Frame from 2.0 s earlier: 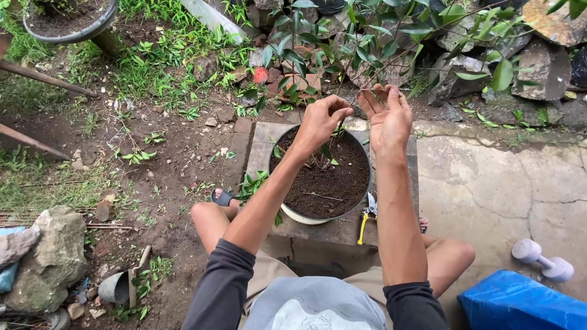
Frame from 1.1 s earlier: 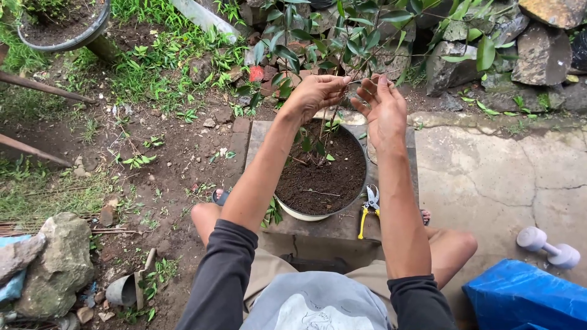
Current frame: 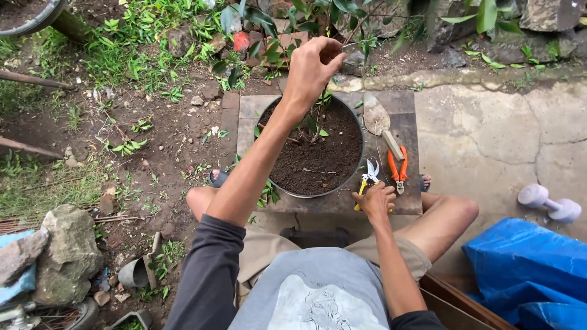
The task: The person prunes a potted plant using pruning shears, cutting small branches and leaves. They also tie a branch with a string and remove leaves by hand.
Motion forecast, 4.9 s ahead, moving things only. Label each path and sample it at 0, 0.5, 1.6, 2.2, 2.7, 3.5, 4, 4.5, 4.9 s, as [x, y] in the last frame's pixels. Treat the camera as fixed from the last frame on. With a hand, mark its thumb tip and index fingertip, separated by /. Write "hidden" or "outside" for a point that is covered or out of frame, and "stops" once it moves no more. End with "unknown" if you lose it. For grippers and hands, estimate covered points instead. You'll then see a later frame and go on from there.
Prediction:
yellow-handled pruning shears: [370, 179] [376, 179] [391, 185] [383, 121] [363, 93] [367, 90] [360, 87] [381, 150] [368, 187]
left hand: [344, 59]/[341, 49] [378, 147]/[383, 137] [365, 183]/[357, 176] [344, 73]/[330, 47] [331, 64]/[326, 55] [330, 66]/[327, 60] [334, 66]/[328, 60] [340, 65]/[337, 49] [336, 48]/[341, 47]
right hand: [353, 192]/[378, 188] [362, 199]/[389, 182] [382, 196]/[396, 184] [390, 128]/[368, 131] [363, 100]/[349, 106] [362, 97]/[357, 108] [363, 89]/[358, 103] [379, 155]/[372, 159] [359, 190]/[374, 189]

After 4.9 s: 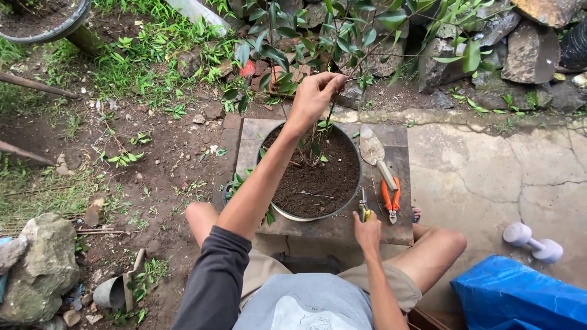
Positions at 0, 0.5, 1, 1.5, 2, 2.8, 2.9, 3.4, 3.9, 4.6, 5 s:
thin piece of tying wire: [352, 79] [350, 79] [352, 80] [350, 82] [351, 84] [343, 83] [343, 82] [345, 83] [343, 81] [333, 63] [339, 81]
left hand: [345, 78]/[349, 77] [344, 82]/[341, 79] [344, 89]/[341, 77] [345, 91]/[344, 82] [343, 91]/[348, 81] [343, 93]/[344, 82] [343, 93]/[344, 82] [343, 87]/[341, 85] [342, 84]/[342, 86] [345, 93]/[348, 88] [334, 102]/[340, 93]
right hand: [355, 213]/[369, 213] [353, 207]/[376, 199] [373, 87]/[367, 80] [363, 87]/[359, 83] [362, 90]/[360, 86] [345, 86]/[349, 78] [348, 85]/[350, 79] [352, 83]/[351, 79] [359, 77]/[352, 75] [346, 76]/[347, 65] [348, 75]/[348, 64]

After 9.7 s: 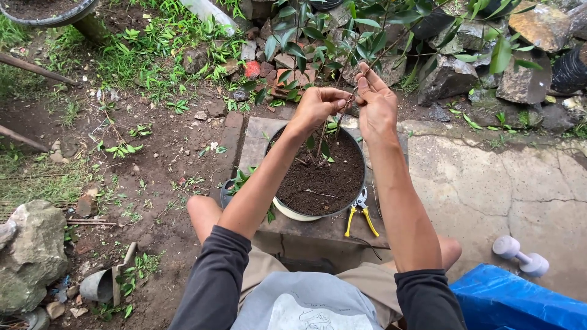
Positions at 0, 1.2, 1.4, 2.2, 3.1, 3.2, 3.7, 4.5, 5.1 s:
right hand: [359, 77]/[364, 64] [358, 81]/[376, 61] [352, 75]/[376, 51] [364, 66]/[365, 67] [382, 68]/[379, 64] [380, 68]/[378, 64] [370, 63]/[365, 53] [355, 70]/[371, 66] [356, 68]/[365, 60]

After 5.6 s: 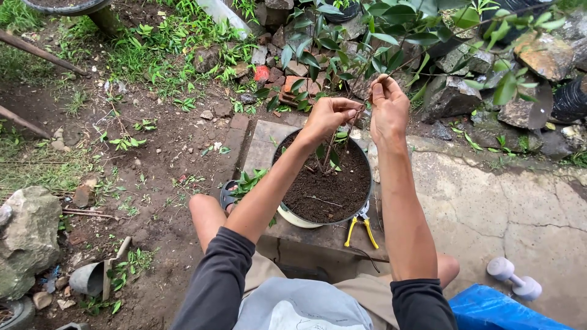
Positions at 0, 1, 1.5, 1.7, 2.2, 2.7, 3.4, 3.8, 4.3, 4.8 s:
right hand: [377, 83]/[380, 76] [373, 82]/[385, 69] [376, 70]/[382, 67] [382, 72]/[387, 68] [393, 69]/[395, 71] [391, 74]/[389, 72] [391, 70]/[398, 73] [376, 73]/[389, 71] [371, 77]/[379, 66] [374, 76]/[378, 71]

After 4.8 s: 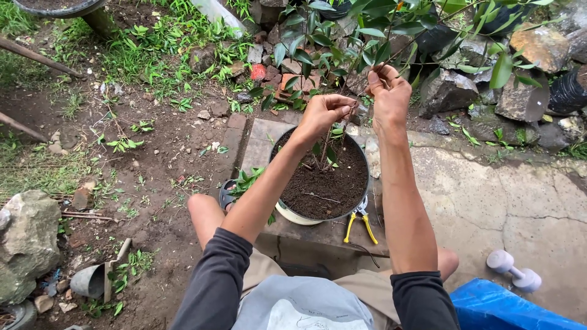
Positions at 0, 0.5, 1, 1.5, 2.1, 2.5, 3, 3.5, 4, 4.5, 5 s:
right hand: [369, 72]/[373, 67] [372, 64]/[376, 68] [373, 62]/[367, 67] [383, 65]/[380, 61] [386, 66]/[373, 63] [387, 66]/[376, 64] [386, 69]/[378, 65] [379, 67]/[375, 66] [383, 69]/[387, 71] [377, 72]/[384, 69] [380, 69]/[376, 67]

